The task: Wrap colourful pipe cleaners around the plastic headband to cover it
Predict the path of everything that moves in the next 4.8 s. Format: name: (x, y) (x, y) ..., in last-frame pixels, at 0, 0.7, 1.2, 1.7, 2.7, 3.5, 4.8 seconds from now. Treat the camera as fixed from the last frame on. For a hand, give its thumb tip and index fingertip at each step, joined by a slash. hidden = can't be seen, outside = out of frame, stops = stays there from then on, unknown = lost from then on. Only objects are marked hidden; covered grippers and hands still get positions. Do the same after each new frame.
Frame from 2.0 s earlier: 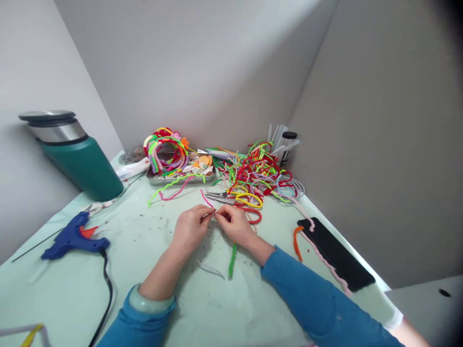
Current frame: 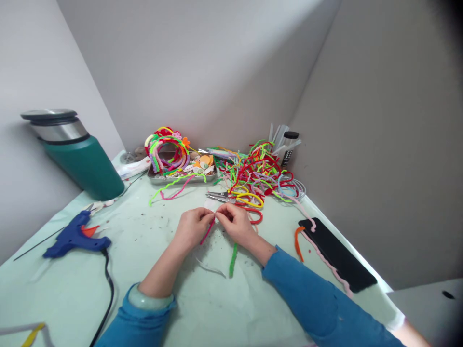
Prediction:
bright pink pipe cleaner: (209, 229) (209, 231) (215, 232) (216, 219) (208, 207) (208, 206) (215, 213)
left hand: (212, 215)/(214, 218) (215, 217)/(213, 228) (214, 222)/(214, 223) (218, 218)/(215, 225) (216, 211)/(213, 228) (213, 211)/(211, 225) (212, 216)/(218, 213)

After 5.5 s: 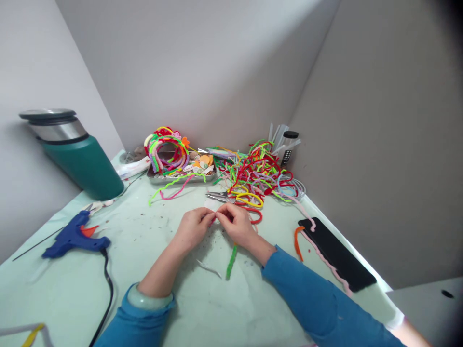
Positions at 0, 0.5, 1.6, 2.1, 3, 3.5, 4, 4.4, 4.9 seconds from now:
bright pink pipe cleaner: (213, 221) (212, 230) (216, 223) (214, 212) (207, 213) (210, 207) (212, 206) (215, 212) (212, 223)
left hand: (214, 214)/(216, 220) (216, 215)/(212, 225) (216, 220)/(213, 226) (218, 216)/(212, 229) (214, 213)/(210, 230) (214, 212)/(211, 216) (212, 216)/(218, 213) (212, 214)/(217, 215) (213, 215)/(214, 223)

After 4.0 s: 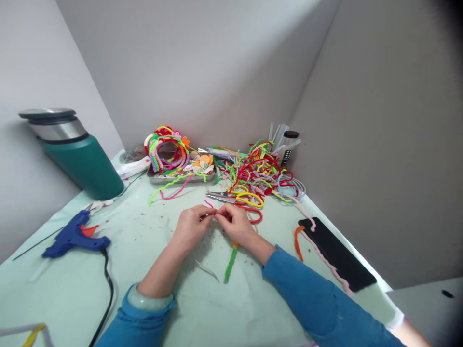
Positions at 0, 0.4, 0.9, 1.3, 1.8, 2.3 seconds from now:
bright pink pipe cleaner: (212, 206) (216, 212) (213, 223) (211, 226) stops
left hand: (212, 216)/(218, 213) (212, 214)/(217, 214) (214, 214)/(214, 223) (215, 215)/(212, 227) (213, 218)/(211, 230) (213, 219)/(213, 231)

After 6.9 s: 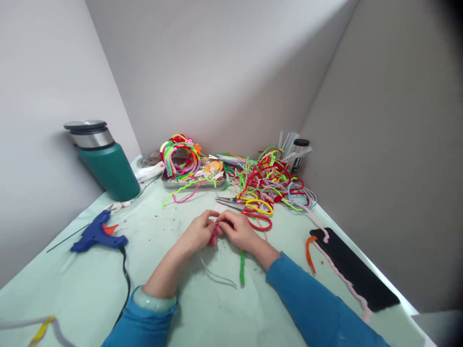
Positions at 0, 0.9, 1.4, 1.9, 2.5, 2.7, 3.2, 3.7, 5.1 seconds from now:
bright pink pipe cleaner: (216, 232) (217, 225) (213, 217) (217, 215) (219, 213) (220, 218) (218, 222) (218, 229) (220, 219)
left hand: (216, 225)/(221, 218) (218, 225)/(214, 230) (217, 220)/(211, 235) (216, 217)/(213, 231) (215, 220)/(224, 217) (216, 221)/(222, 217) (216, 221)/(219, 223) (221, 223)/(218, 233) (221, 221)/(220, 229)

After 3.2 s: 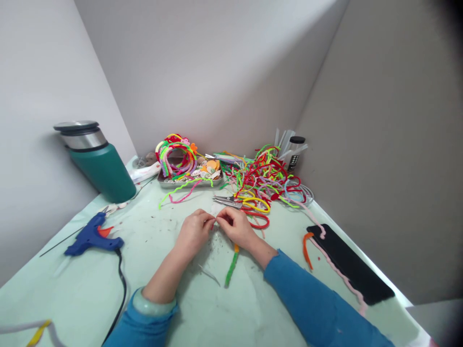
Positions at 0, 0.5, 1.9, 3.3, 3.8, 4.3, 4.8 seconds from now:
left hand: (213, 220)/(216, 222) (218, 222)/(215, 232) (218, 220)/(217, 229) (211, 218)/(218, 215) (213, 219)/(219, 219) (217, 220)/(216, 220) (214, 225)/(216, 214)

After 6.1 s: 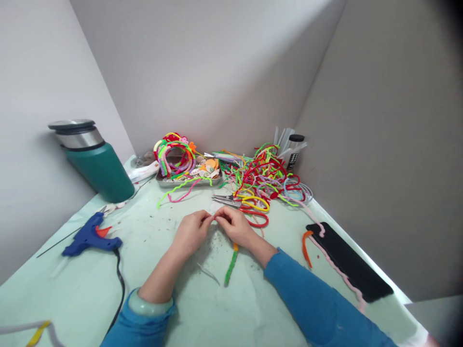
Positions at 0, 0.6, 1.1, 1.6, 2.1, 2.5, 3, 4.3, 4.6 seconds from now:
left hand: (213, 218)/(214, 223) (212, 218)/(210, 225) (209, 217)/(216, 213) (211, 217)/(215, 216) (207, 215)/(210, 215) (207, 215)/(209, 218) (213, 216)/(209, 224) (213, 217)/(208, 226) (210, 219)/(211, 216)
right hand: (218, 219)/(215, 220) (217, 220)/(215, 221) (221, 214)/(218, 216) (220, 218)/(217, 218) (224, 209)/(217, 212) (220, 212)/(217, 216) (220, 216)/(216, 218) stops

